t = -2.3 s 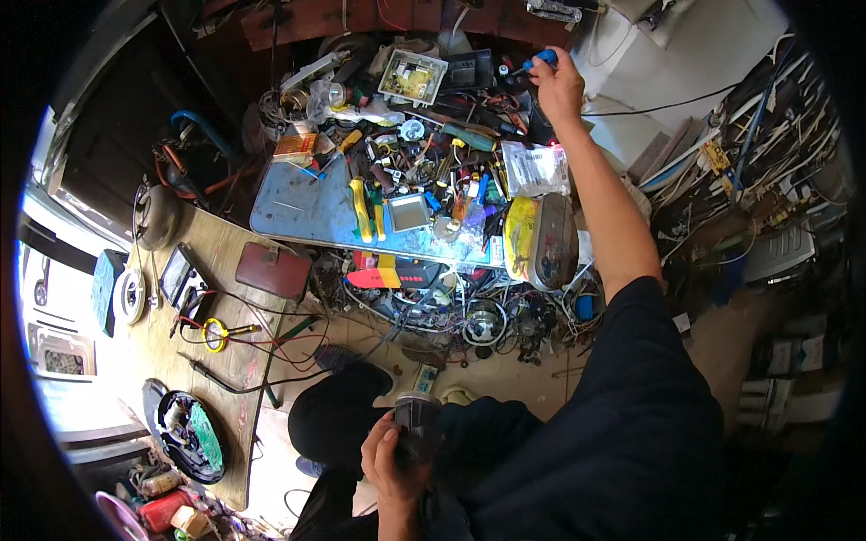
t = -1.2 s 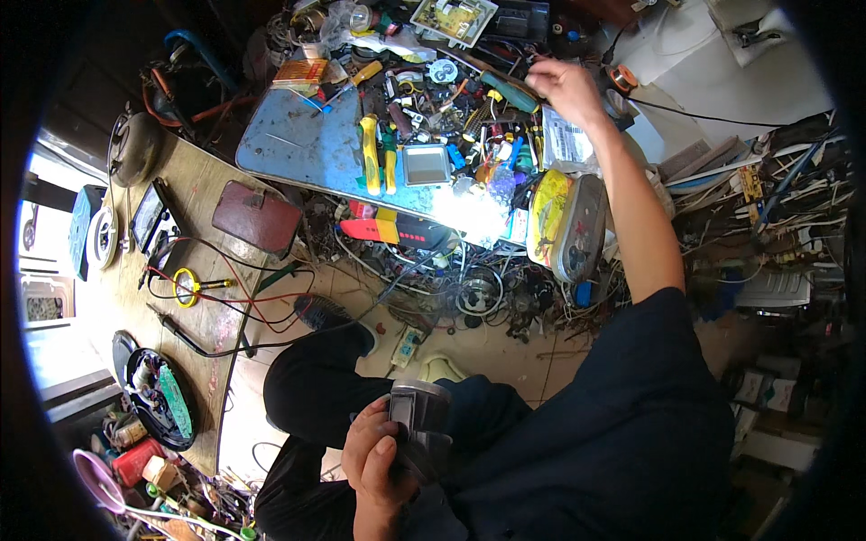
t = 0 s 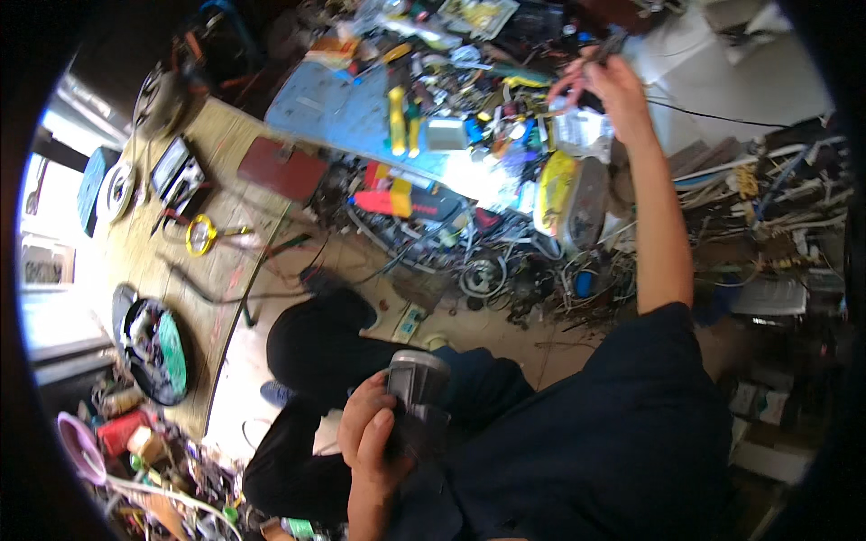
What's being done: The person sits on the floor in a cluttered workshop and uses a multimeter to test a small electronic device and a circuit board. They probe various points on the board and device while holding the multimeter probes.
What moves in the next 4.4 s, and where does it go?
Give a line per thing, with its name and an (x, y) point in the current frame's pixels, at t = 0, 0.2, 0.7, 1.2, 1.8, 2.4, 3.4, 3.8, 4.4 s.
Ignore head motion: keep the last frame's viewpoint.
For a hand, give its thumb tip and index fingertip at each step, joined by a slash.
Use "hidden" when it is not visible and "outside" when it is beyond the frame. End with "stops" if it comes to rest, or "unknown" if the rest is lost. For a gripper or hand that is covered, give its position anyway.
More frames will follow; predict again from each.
black flashlight with silver rim: (415, 396) (400, 394) (343, 362) (338, 357) (327, 368) (345, 352) (398, 336) (395, 341) (391, 351)
red-handled pliers: (590, 74) (564, 156) (405, 272) hidden hidden hidden hidden hidden hidden
black and yellow ribbed screwdriver: hidden hidden hidden hidden (510, 129) (510, 129) (535, 115) (538, 112) (591, 25)
left hand: (442, 414)/(386, 410) (425, 411)/(372, 412) (354, 378)/(332, 369) (358, 371)/(322, 366) (348, 375)/(307, 370) (362, 356)/(317, 351) (418, 355)/(374, 343) (407, 356)/(374, 345) (411, 368)/(370, 353)
right hand: (591, 69)/(580, 53) (580, 136)/(538, 132) (404, 274)/(385, 248) (274, 195)/(281, 199) (282, 183)/(283, 180) (522, 167)/(525, 161) (551, 125)/(556, 105) (558, 121)/(570, 106) (601, 13)/(612, 7)

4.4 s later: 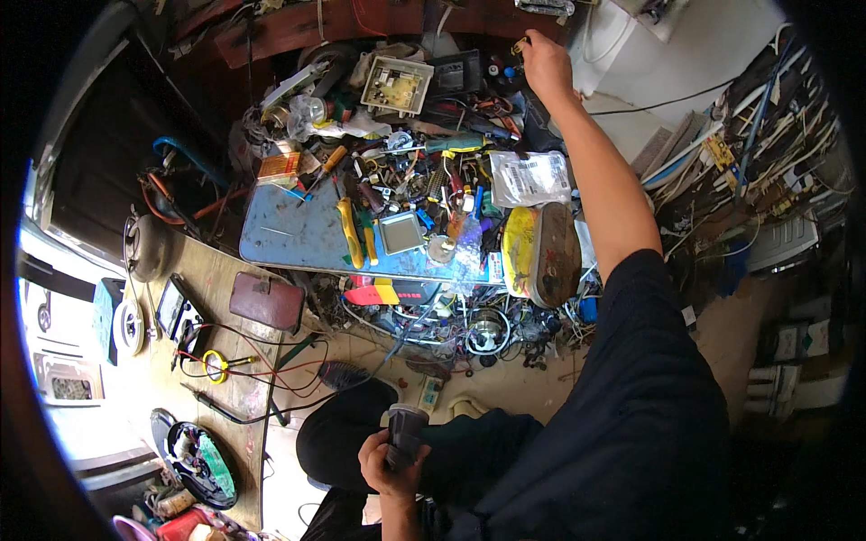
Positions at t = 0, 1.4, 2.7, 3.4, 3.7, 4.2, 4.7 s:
small yellow-handled cutters: hidden hidden (485, 147) (518, 148) (518, 118) (628, 170) (639, 218)
left hand: (426, 445)/(383, 444) (428, 441)/(384, 442) (425, 440)/(381, 444) (425, 441)/(381, 447) (419, 443)/(382, 446) (411, 442)/(380, 443) (405, 447)/(369, 449)
right hand: (519, 40)/(528, 28) (493, 171)/(492, 167) (493, 123)/(503, 135) (519, 131)/(526, 145) (551, 105)/(534, 115) (636, 187)/(623, 169) (644, 205)/(637, 206)

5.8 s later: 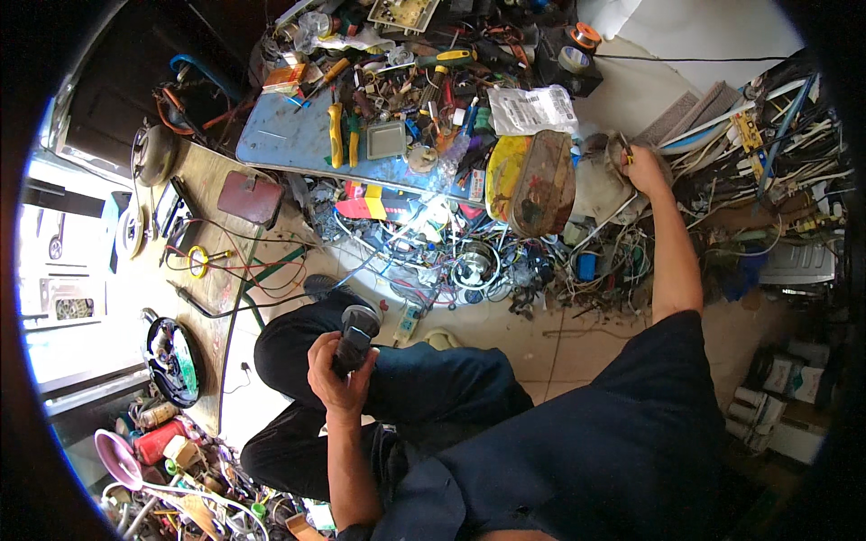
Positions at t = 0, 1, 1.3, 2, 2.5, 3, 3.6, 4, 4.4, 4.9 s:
black flashlight with silver rim: (353, 339) (345, 343) (345, 343) (350, 351) (347, 359) (350, 358) (359, 349) (357, 350) (356, 353) (355, 357)
white plastic mailing bag: (532, 111) (532, 111) (532, 111) (517, 112) (521, 116) (521, 116) (521, 116) (510, 113) (526, 109) (526, 109)
left hand: (371, 351)/(337, 339) (365, 353)/(324, 342) (363, 355)/(326, 343) (367, 355)/(330, 357) (367, 362)/(327, 366) (369, 363)/(329, 365) (377, 359)/(342, 350) (377, 359)/(336, 350) (376, 362)/(339, 359) (377, 366)/(331, 359)
right hand: (627, 164)/(627, 160) (627, 177)/(629, 161) (622, 198)/(627, 184) (538, 133)/(534, 117) (497, 113)/(486, 106) (579, 79)/(576, 75) (646, 156)/(656, 149) (541, 123)/(538, 113) (479, 140)/(468, 136) (532, 316)/(523, 314)

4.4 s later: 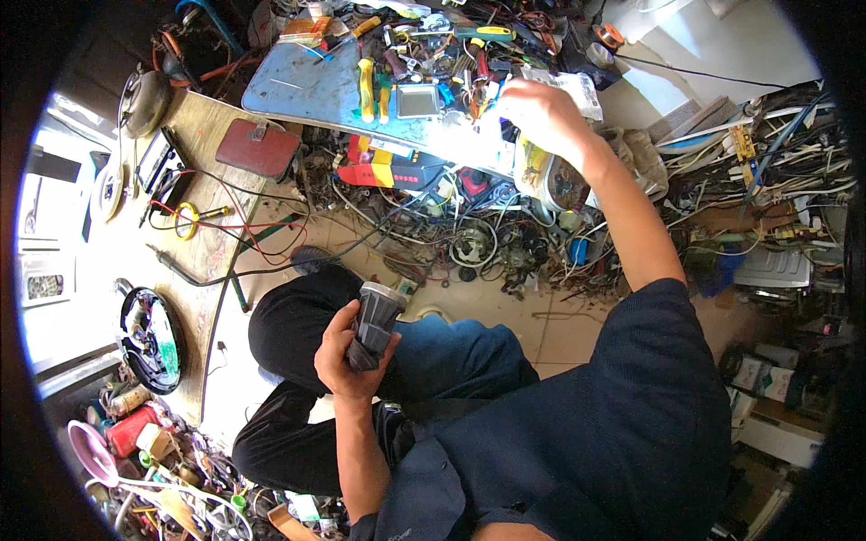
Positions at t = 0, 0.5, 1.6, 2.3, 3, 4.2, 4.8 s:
left hand: (394, 335)/(355, 331) (396, 338)/(351, 331) (393, 322)/(341, 323) (398, 319)/(344, 319) (396, 319)/(341, 320) (392, 318)/(340, 322) (382, 321)/(346, 330)
right hand: (512, 114)/(502, 108) (539, 292)/(529, 290) (511, 97)/(507, 92) (510, 104)/(504, 76) (513, 101)/(508, 97) (494, 67)/(491, 55) (616, 6)/outside

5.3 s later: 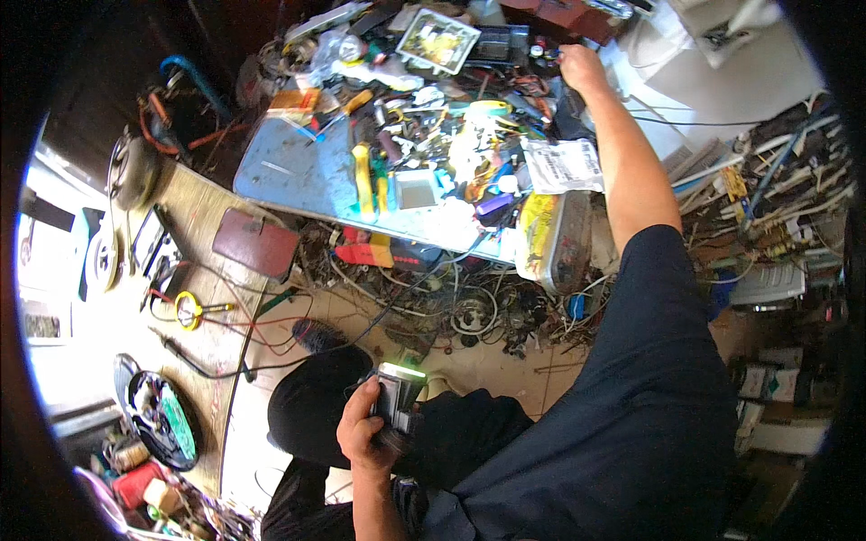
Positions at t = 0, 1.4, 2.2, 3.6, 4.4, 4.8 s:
large green-handled screwdriver: hidden hidden (555, 85) (440, 158) stops
black electric screwdriver: hidden hidden hidden hidden (529, 81) (549, 81)
left hand: (394, 407)/(373, 419) (408, 411)/(374, 425) (407, 411)/(372, 428) (413, 415)/(373, 429) (400, 414)/(374, 428) (409, 412)/(374, 426)
right hand: (560, 56)/(557, 49) (449, 133)/(478, 109) (538, 100)/(542, 92) (542, 103)/(533, 92) (538, 91)/(554, 71) (546, 83)/(558, 62)

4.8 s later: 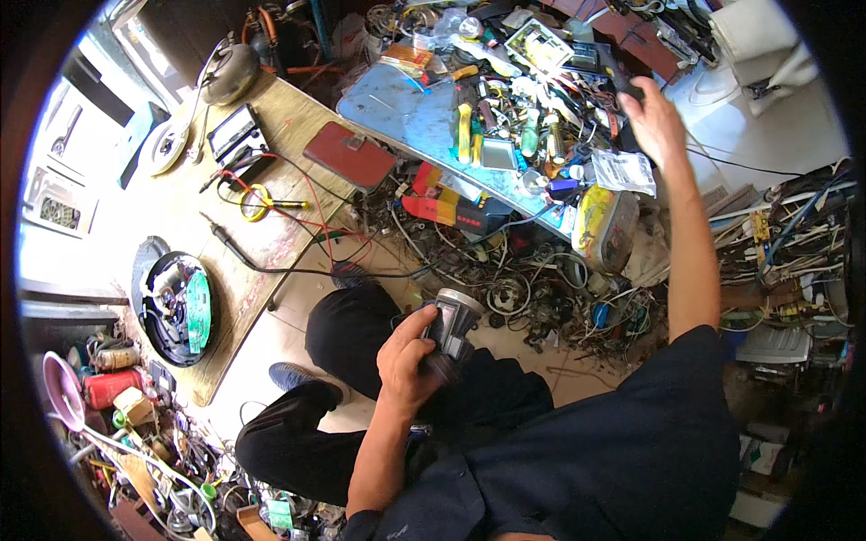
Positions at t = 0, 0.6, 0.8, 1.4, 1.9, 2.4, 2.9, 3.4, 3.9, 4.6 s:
black flashlight with silver rim: (451, 331) (398, 388) (391, 398) (428, 410) (432, 427) (434, 424) (429, 424) (378, 418) (313, 461) (451, 424)
black electric screwdriver: (626, 97) (401, 90) (423, 106) stops
yellow and green handled hand tools: (470, 134) (470, 134) (470, 134) (470, 134) (464, 130) (516, 119) (516, 129) stops
left hand: (456, 341)/(425, 342) (419, 393)/(373, 401) (415, 401)/(369, 412) (444, 416)/(402, 426) (453, 428)/(410, 441) (451, 428)/(410, 439) (448, 426)/(405, 437) (402, 427)/(356, 445) outside (469, 435)/(424, 445)
right hand: (624, 99)/(635, 86) (403, 117)/(401, 103) (417, 127)/(415, 115) (460, 312)/(464, 300) (441, 153)/(462, 130) (527, 123)/(521, 122) (522, 140)/(526, 131) (412, 204)/(416, 196) (295, 304)/(291, 292) (489, 289)/(490, 272)

